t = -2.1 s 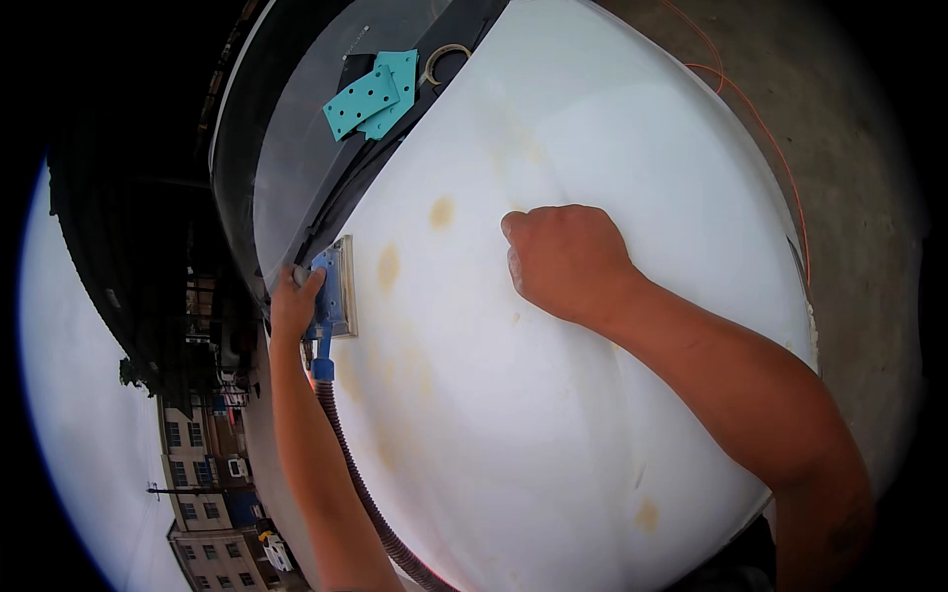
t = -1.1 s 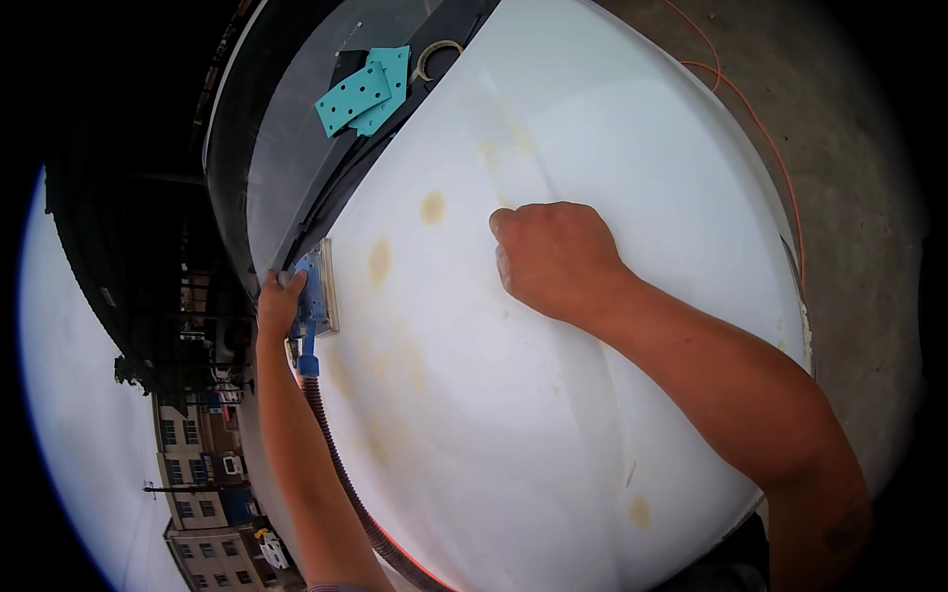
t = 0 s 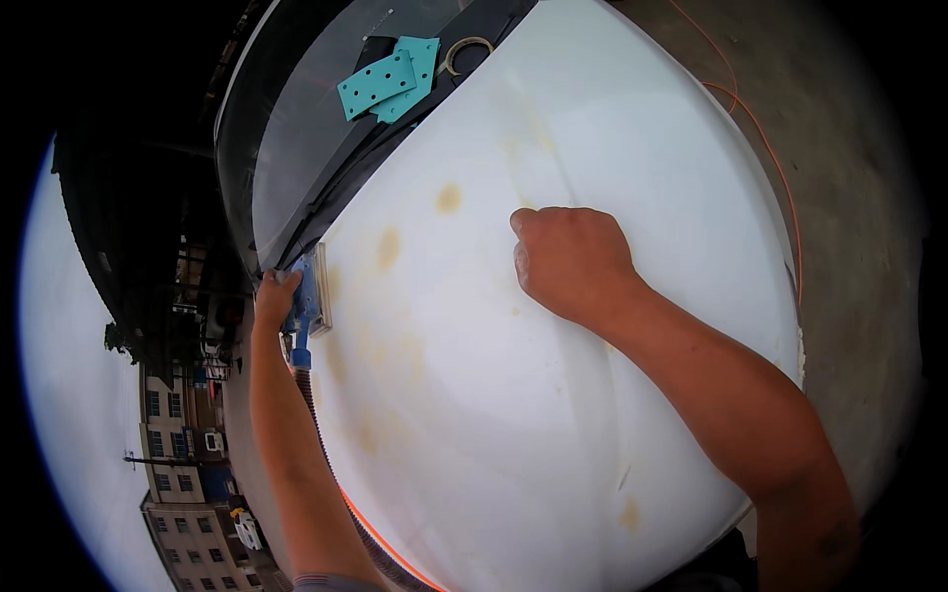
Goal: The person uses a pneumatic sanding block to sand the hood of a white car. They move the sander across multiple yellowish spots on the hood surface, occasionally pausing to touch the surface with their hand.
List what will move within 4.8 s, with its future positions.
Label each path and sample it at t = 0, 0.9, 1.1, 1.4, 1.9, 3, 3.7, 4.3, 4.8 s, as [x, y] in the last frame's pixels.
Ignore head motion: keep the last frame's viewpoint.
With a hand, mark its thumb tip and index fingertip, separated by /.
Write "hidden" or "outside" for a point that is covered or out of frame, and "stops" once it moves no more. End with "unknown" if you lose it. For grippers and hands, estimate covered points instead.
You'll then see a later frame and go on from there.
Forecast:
blue pneumatic sander with hoses: [310, 292] [317, 324] [331, 345] [320, 343] [312, 348] [318, 353] [328, 360] [337, 372] [372, 533]
left hand: [297, 274]/[274, 272] [308, 313]/[289, 311] [319, 336]/[299, 331] [309, 330]/[290, 328] [303, 335]/[285, 333] [310, 341]/[290, 336] [315, 349]/[296, 346] [328, 358]/[306, 354] [371, 533]/[345, 523]
right hand: [536, 249]/[547, 256] [504, 221]/[516, 225] [510, 221]/[521, 223] [507, 224]/[518, 230] [512, 228]/[520, 235] [511, 231]/[522, 236] [516, 224]/[527, 230] [521, 226]/[525, 219] [515, 498]/[511, 456]

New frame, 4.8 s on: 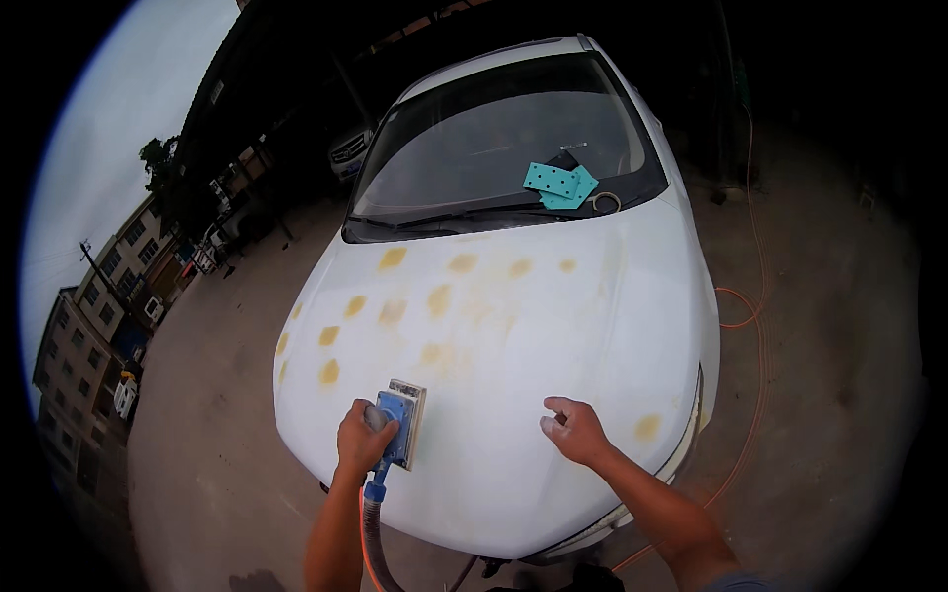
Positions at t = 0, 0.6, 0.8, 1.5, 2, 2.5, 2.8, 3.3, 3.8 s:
blue pneumatic sander with hoses: [394, 425] [458, 519] [500, 544] [718, 523] [827, 454] [876, 347] [836, 255] [626, 133] [488, 234]
left hand: [398, 422]/[374, 408] [477, 550]/[446, 516] outside/[503, 565] outside/[659, 588] [746, 539]/[732, 491] [507, 323]/[467, 312] [466, 278]/[432, 275] [474, 294]/[438, 289] [505, 389]/[455, 391]
right hand: [543, 421]/[546, 403] [422, 568]/[437, 538] [467, 583]/[484, 555] [709, 585]/[721, 542] [839, 477]/[836, 446] [889, 354]/[886, 309] [850, 257]/[845, 222] [628, 129]/[622, 92] [481, 227]/[465, 204]

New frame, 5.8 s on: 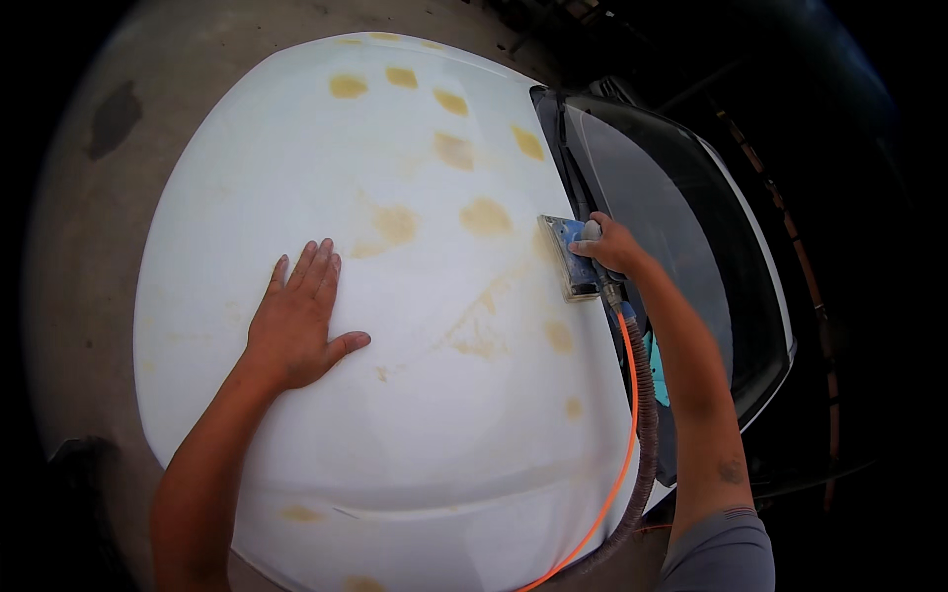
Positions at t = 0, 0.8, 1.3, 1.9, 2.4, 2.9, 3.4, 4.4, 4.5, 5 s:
blue pneumatic sander with hoses: [573, 256] [562, 261] [563, 243] [567, 221] [564, 232] [556, 213] [569, 218] [552, 219] [562, 242] [584, 254]
right hand: [571, 251]/[593, 219] [565, 255]/[585, 218] [564, 239]/[585, 205] [563, 201]/[591, 181] [563, 213]/[591, 191] [556, 196]/[583, 176] [566, 203]/[595, 183] [554, 204]/[578, 181] [566, 232]/[591, 203] [586, 252]/[606, 219]

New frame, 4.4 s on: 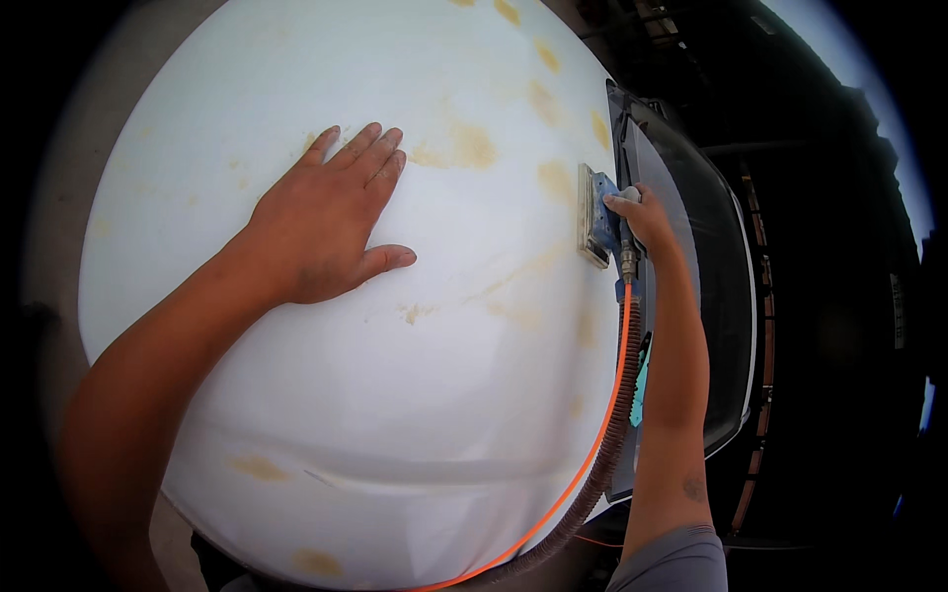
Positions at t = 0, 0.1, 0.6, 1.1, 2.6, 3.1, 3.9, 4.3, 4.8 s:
blue pneumatic sander with hoses: [598, 215] [602, 241] [618, 259] [610, 261] [617, 258] [605, 262] [612, 300] [605, 262] [608, 243]
right hand: [609, 202]/[634, 191] [613, 233]/[640, 216] [624, 258]/[647, 236] [617, 259]/[643, 231] [623, 257]/[644, 228] [614, 264]/[632, 228] [617, 305]/[637, 266] [613, 263]/[632, 230] [614, 241]/[634, 212]

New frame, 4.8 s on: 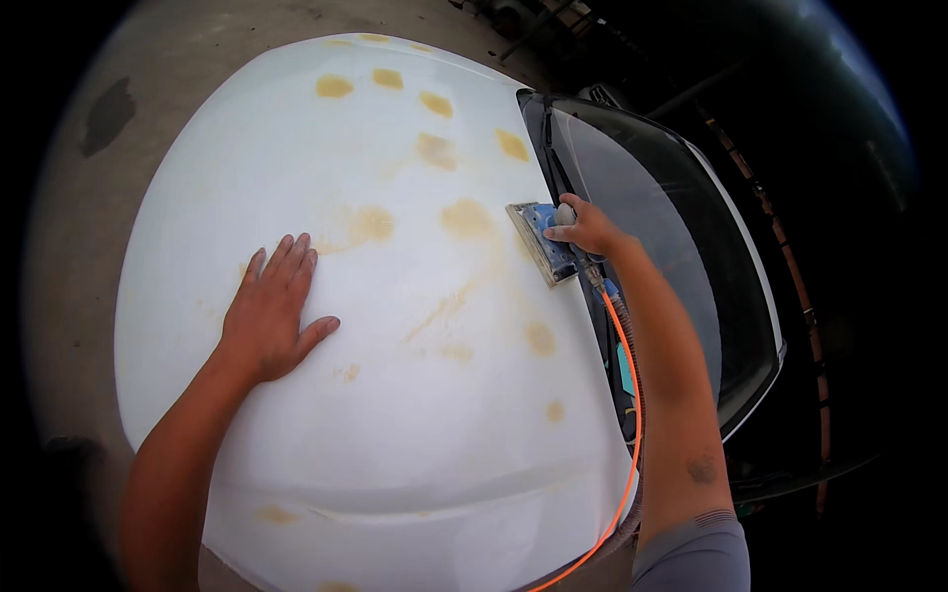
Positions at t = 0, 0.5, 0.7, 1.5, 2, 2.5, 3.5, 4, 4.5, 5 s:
blue pneumatic sander with hoses: [547, 241] [551, 266] [544, 246] [491, 236] [504, 232] [484, 232] [505, 232] [479, 241] [482, 230] [482, 231]
right hand: [549, 238]/[563, 201] [554, 267]/[566, 224] [548, 248]/[563, 209] [496, 236]/[510, 189] [498, 227]/[515, 185] [486, 229]/[502, 183] [493, 226]/[511, 183] [478, 237]/[491, 189] [477, 229]/[493, 183] [480, 229]/[495, 184]

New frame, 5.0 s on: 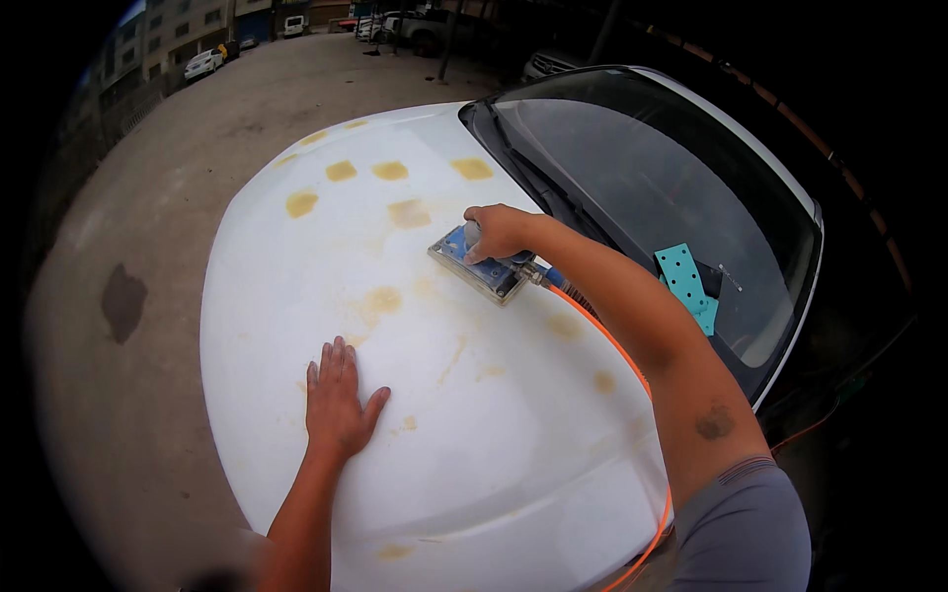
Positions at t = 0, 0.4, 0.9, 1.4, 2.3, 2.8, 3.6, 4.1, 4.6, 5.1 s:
blue pneumatic sander with hoses: [480, 263] [501, 280] [511, 276] [522, 259] [549, 267] [555, 265] [494, 256] [481, 248] [471, 255] [509, 248]
right hand: [475, 264]/[473, 219] [499, 279]/[491, 232] [512, 274]/[505, 228] [522, 257]/[520, 214] [551, 270]/[549, 227] [554, 267]/[551, 225] [483, 253]/[485, 212] [470, 239]/[478, 214] [464, 244]/[476, 221] [495, 240]/[511, 215]

